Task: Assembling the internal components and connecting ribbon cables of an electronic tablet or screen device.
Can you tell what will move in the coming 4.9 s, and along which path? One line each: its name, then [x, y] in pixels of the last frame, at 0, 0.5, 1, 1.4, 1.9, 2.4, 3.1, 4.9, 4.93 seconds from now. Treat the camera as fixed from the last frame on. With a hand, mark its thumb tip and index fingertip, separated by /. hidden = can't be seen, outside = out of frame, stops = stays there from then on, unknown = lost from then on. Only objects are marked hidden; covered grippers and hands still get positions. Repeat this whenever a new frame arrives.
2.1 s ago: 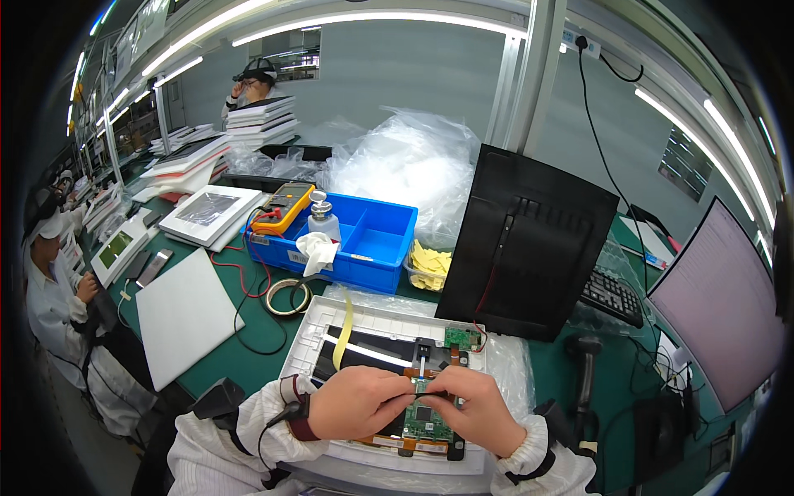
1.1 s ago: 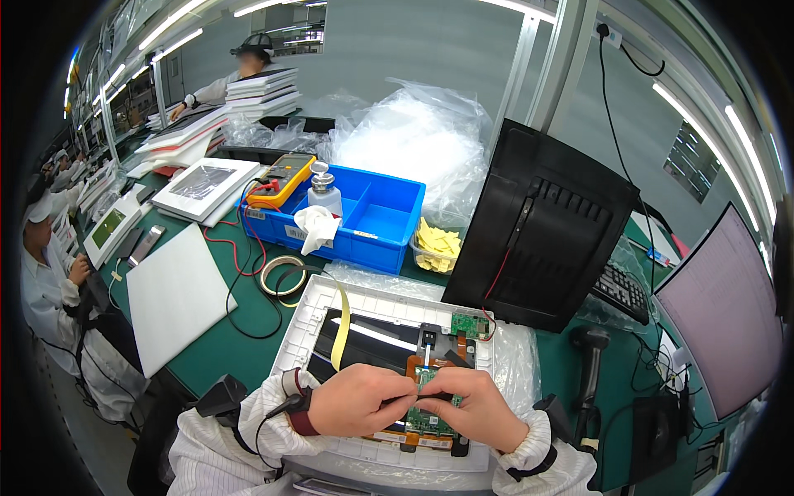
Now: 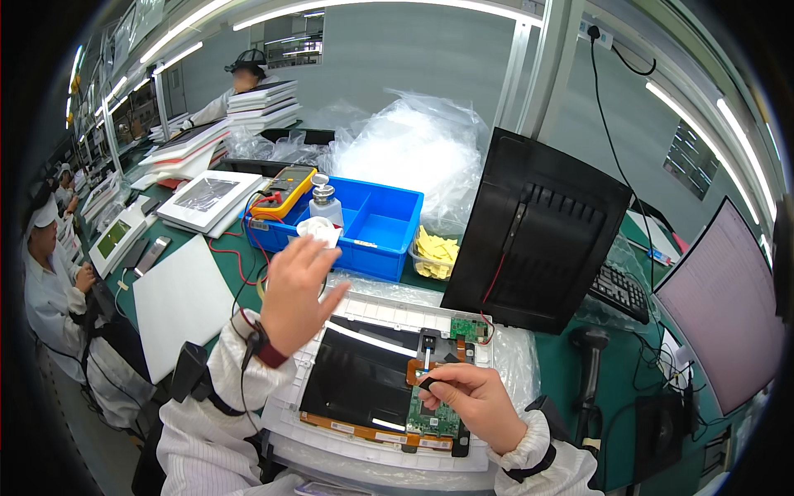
coiled black tape strip with yellow backing: [317, 307] [280, 289] stops
short piece of black tape: [428, 383] [413, 376] [418, 381] [394, 395] [390, 390] [377, 323] [366, 320] [421, 341] [421, 342]
yellow tape backing paper: hidden hidden hidden [424, 387] [422, 386] [466, 331] hidden hidden hidden
left hand: [345, 277]/[337, 257] [398, 368]/[392, 380] [403, 376]/[395, 387] [414, 397]/[416, 385] [413, 390]/[415, 383] [369, 328]/[371, 328] [360, 325]/[361, 323] [417, 347]/[412, 337] [416, 348]/[412, 338]
right hand: [432, 387]/[418, 381] [435, 388]/[428, 383] [430, 394]/[421, 396] [427, 396]/[420, 392] [426, 396]/[423, 390] [478, 345]/[472, 347] [448, 225]/[450, 227] [427, 367]/[436, 369] [426, 368]/[437, 369]

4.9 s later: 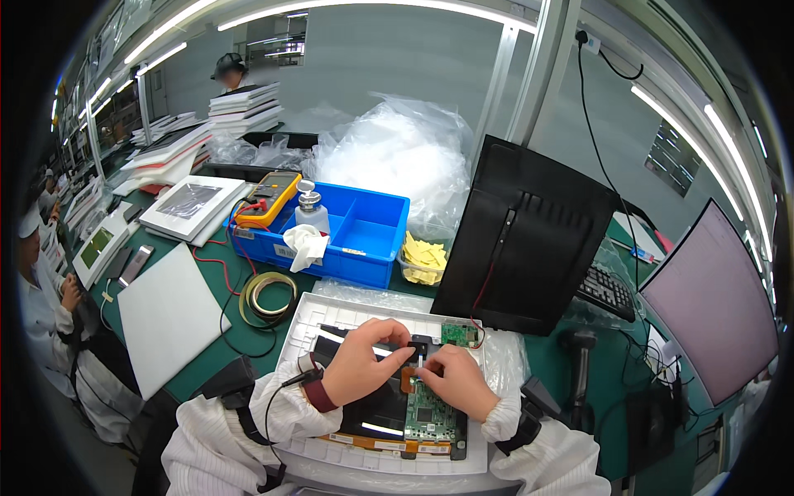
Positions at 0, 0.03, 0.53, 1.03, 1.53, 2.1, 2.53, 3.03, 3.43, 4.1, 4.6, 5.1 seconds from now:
short piece of black tape: [413, 347] [413, 348] [410, 352] [414, 356] [419, 355] [422, 362] [423, 365] stops
left hand: [409, 354]/[404, 344] [408, 355]/[404, 345] [406, 360]/[401, 344] [407, 358]/[404, 349] [404, 358]/[403, 350] [409, 362]/[406, 356] [412, 364]/[411, 359] [416, 368]/[415, 364] stops

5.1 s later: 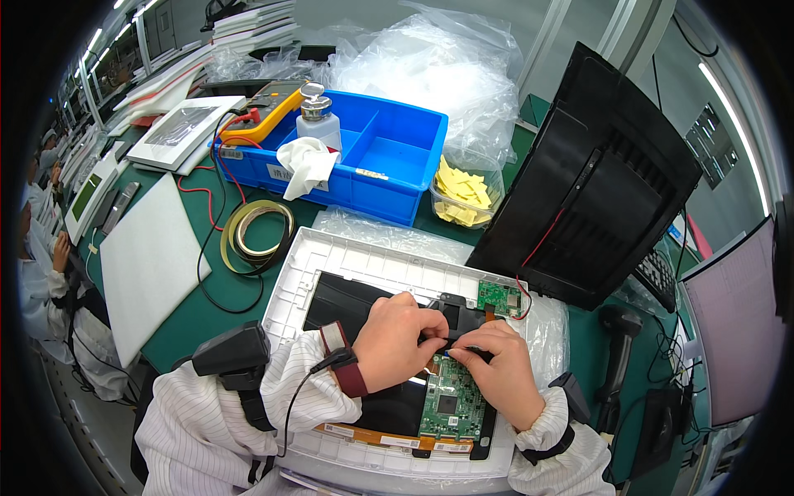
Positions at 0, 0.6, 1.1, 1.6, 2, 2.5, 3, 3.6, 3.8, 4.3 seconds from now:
short piece of black tape: [453, 337] [453, 337] [453, 337] [452, 335] [449, 334] [452, 331] [448, 327] [460, 325] stops
left hand: [437, 343]/[439, 338] [437, 351]/[441, 343] [436, 351]/[441, 343] [435, 348]/[435, 336] [437, 343]/[435, 324] [442, 332]/[430, 312] [393, 342]/[439, 333] [401, 335]/[448, 342] [404, 335]/[451, 346] [411, 340]/[442, 345]

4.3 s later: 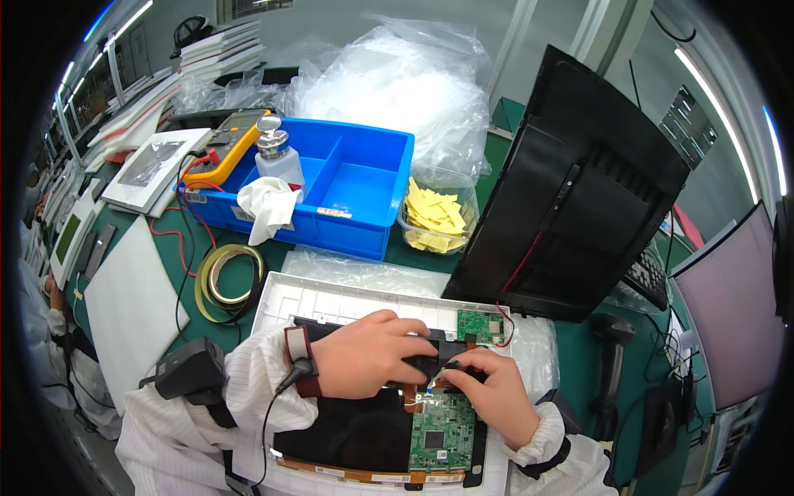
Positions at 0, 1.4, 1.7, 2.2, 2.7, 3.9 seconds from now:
left hand: [393, 375]/[426, 377] [437, 374]/[435, 367] [437, 370]/[438, 363] [438, 372]/[437, 365] [441, 370]/[439, 364] [431, 375]/[439, 371]

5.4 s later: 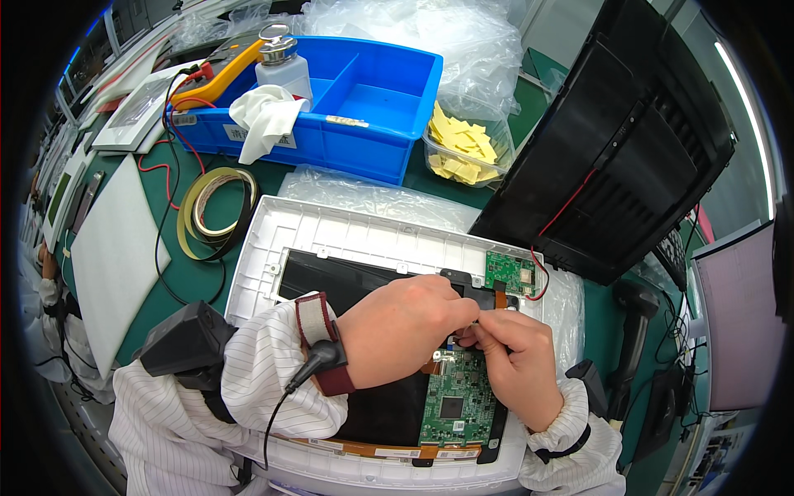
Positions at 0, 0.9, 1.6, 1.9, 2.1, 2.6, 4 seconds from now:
small blue protective film: [478, 320] [479, 309] [477, 311] [475, 315] [476, 309] [473, 307] [474, 302]

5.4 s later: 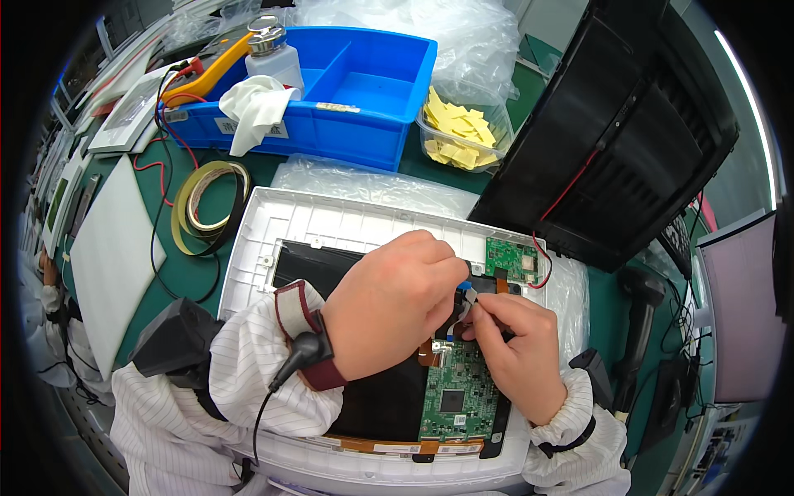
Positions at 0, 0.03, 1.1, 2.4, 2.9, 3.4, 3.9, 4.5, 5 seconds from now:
small white ribbon cable: [468, 304] [468, 304] [461, 299] [461, 298] [461, 296] [460, 297] [462, 302] [456, 316] [457, 313]
left hand: [444, 294]/[454, 282] [443, 292]/[452, 279] [436, 113]/[439, 118] [453, 105]/[475, 102] [441, 122]/[469, 93] [456, 244]/[463, 232] [442, 321]/[466, 293] [473, 297]/[461, 291] [458, 306]/[438, 299]
right hand: [474, 314]/[472, 306] [474, 314]/[471, 306] [466, 308]/[461, 302] [467, 305]/[462, 302] [468, 304]/[462, 302] [466, 305]/[459, 301] [467, 306]/[463, 302] [456, 316]/[462, 303] [453, 316]/[468, 305]

